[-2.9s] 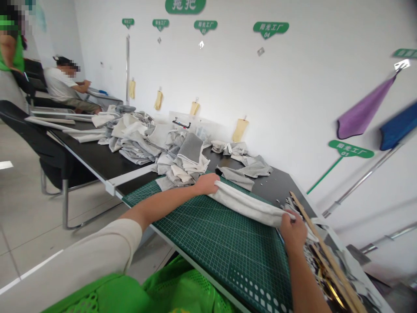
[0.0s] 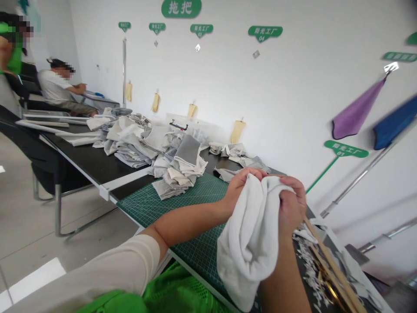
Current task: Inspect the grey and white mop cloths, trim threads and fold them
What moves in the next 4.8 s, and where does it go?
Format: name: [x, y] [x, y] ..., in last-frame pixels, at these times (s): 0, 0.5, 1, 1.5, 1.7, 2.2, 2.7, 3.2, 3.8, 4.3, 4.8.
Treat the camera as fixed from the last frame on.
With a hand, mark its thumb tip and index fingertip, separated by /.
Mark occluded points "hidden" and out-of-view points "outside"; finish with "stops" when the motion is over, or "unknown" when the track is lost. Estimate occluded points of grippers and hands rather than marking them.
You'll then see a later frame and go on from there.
white mop cloth: [250, 237] [243, 226] [250, 234] [267, 225] [274, 224] [273, 219] [269, 219] [267, 214] [259, 210] [258, 204] [260, 195]
left hand: [265, 180]/[259, 181] [259, 179]/[255, 172] [266, 191]/[261, 179] [252, 216]/[273, 211] [249, 233]/[278, 214] [249, 234]/[269, 210] [248, 224]/[243, 210] [254, 201]/[249, 197] [253, 180]/[249, 178] [250, 176]/[246, 153] [241, 174]/[243, 155]
right hand: [280, 189]/[283, 183] [266, 183]/[261, 176] [271, 188]/[269, 181] [303, 191]/[301, 182] [307, 192]/[305, 182] [307, 192]/[307, 182] [306, 192]/[307, 182] [315, 195]/[319, 187] [306, 191]/[310, 183] [306, 190]/[314, 183] [305, 189]/[318, 182]

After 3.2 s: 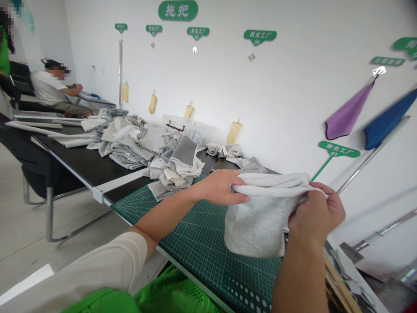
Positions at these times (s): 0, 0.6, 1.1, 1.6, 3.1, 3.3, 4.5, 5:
white mop cloth: [261, 213] [252, 210] [252, 203] [253, 194] [217, 225] [213, 227] [210, 231] [209, 227]
left hand: [247, 201]/[242, 197] [246, 179]/[243, 177] [243, 175]/[239, 153] [235, 174]/[237, 155] [241, 194]/[246, 177] [242, 197]/[248, 179] [244, 196]/[243, 180] [240, 189]/[240, 175]
right hand: [307, 194]/[310, 185] [298, 190]/[302, 182] [298, 188]/[305, 181] [296, 188]/[308, 181] [247, 195]/[241, 182] [248, 198]/[245, 191] [258, 199]/[258, 201] [246, 205]/[245, 198]

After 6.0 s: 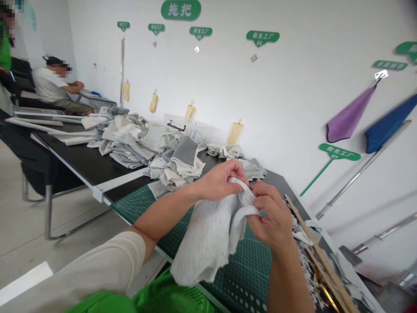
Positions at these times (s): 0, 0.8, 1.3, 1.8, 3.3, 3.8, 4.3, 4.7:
white mop cloth: [210, 233] [208, 225] [209, 225] [214, 225] [243, 199] [249, 201] [252, 228] [253, 214]
left hand: [245, 191]/[241, 176] [242, 185]/[237, 173] [240, 182]/[235, 171] [226, 203]/[233, 192] [217, 153]/[218, 153] [223, 164]/[224, 163] [232, 188]/[233, 185] [226, 162]/[228, 161]
right hand: [251, 207]/[256, 211] [251, 214]/[251, 214] [252, 198]/[256, 185] [256, 194]/[256, 196] [293, 193]/[294, 187] [297, 200]/[297, 191] [315, 215]/[320, 205] [315, 202]/[322, 195]

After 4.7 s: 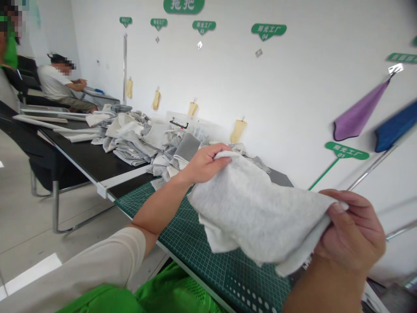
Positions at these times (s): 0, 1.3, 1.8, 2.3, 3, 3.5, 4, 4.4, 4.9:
white mop cloth: [257, 213] hidden [192, 142] [190, 148] stops
grey mop cloth: hidden [236, 178] [236, 178] [236, 178] [236, 178] [236, 178] [236, 178] [252, 178] [258, 190]
right hand: [327, 203]/[335, 196] [287, 198]/[284, 188] [284, 196]/[282, 187] [250, 200]/[250, 200] [244, 207]/[243, 210] [245, 207]/[243, 210] [245, 206]/[243, 209] [245, 207]/[244, 209] [247, 205]/[255, 197]

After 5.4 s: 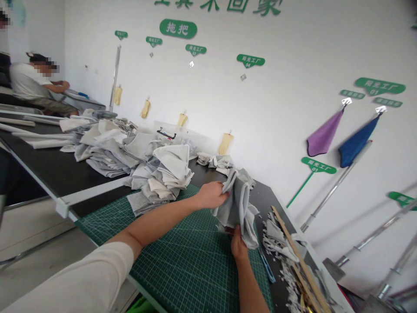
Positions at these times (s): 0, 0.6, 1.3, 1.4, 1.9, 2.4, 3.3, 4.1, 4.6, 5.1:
grey mop cloth: [237, 205] [211, 162] [225, 205] [223, 209] [219, 238] [221, 233] [217, 245] [215, 237] stops
light grey mop cloth: hidden [241, 224] [240, 236] stops
left hand: [228, 194]/[226, 194] [209, 161]/[209, 163] [229, 197]/[225, 199] [228, 205]/[225, 201] [233, 219]/[231, 215] [235, 202]/[237, 210] [232, 211]/[216, 212] [229, 207]/[214, 209] stops

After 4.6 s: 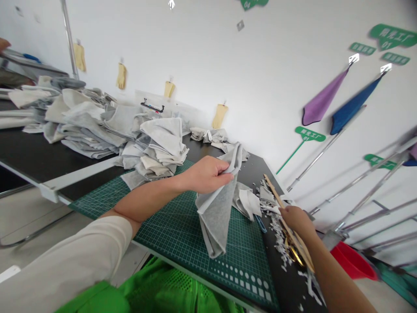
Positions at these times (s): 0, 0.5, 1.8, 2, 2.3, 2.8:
grey mop cloth: [218, 207] [218, 206] [226, 198] [233, 188] [230, 186] [243, 205]
left hand: [232, 176]/[217, 180] [233, 177]/[218, 180] [223, 158]/[213, 163] [207, 143]/[208, 142] [210, 143]/[209, 141] [212, 146]/[213, 143]

